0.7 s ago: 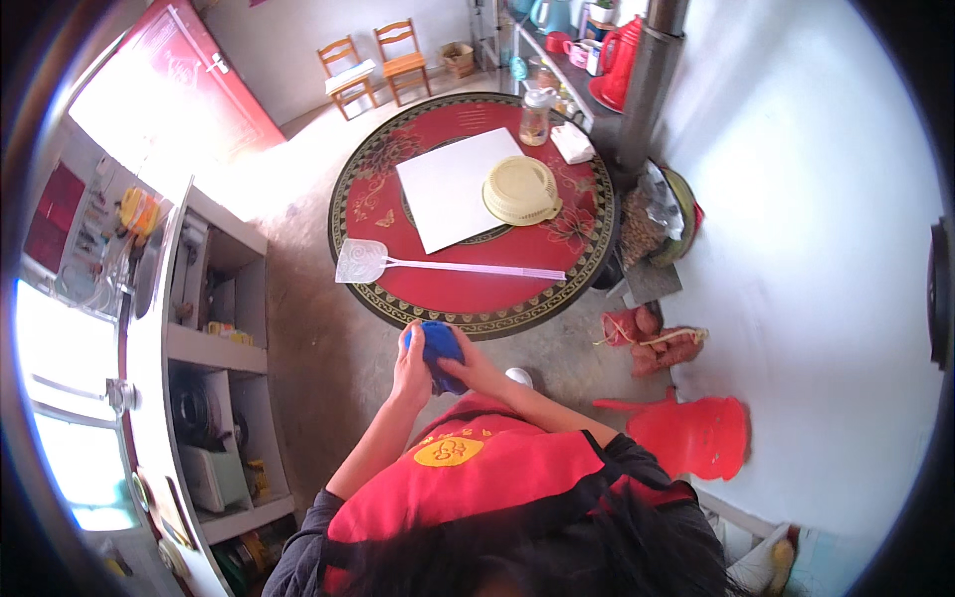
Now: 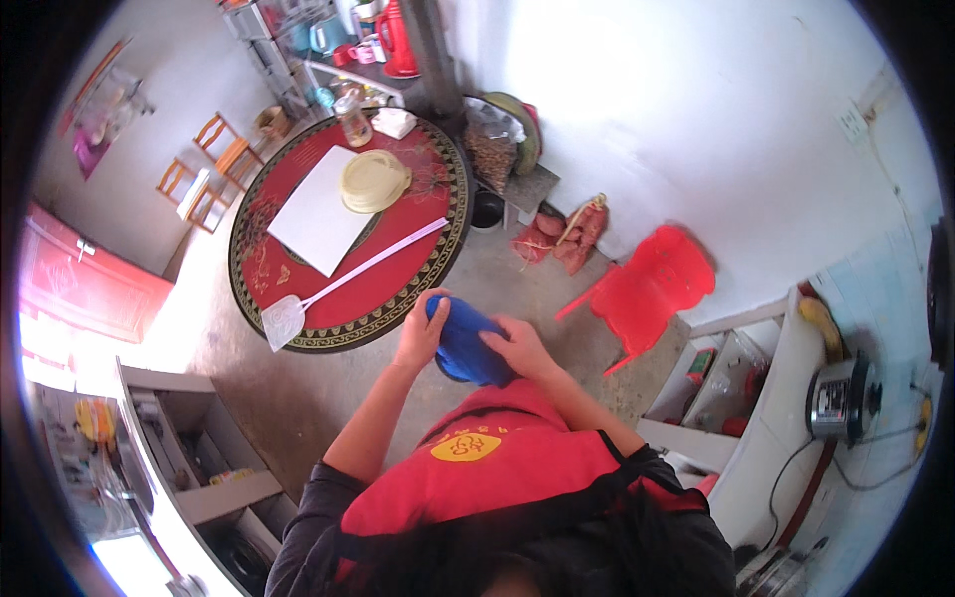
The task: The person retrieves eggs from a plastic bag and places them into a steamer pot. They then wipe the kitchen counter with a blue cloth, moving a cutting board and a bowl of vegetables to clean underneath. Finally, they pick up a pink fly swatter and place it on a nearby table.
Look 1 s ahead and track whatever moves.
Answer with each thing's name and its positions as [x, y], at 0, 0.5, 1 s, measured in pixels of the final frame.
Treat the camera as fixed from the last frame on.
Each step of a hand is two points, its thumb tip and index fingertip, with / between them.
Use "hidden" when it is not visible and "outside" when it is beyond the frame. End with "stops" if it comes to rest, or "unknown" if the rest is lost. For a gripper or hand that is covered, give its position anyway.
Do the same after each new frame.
blue cloth: [467, 342] [583, 365] [709, 431]
left hand: [446, 300]/[445, 293] [588, 330]/[586, 319] [687, 410]/[695, 402]
right hand: [482, 338]/[482, 327] [605, 365]/[596, 364] [750, 429]/[741, 428]

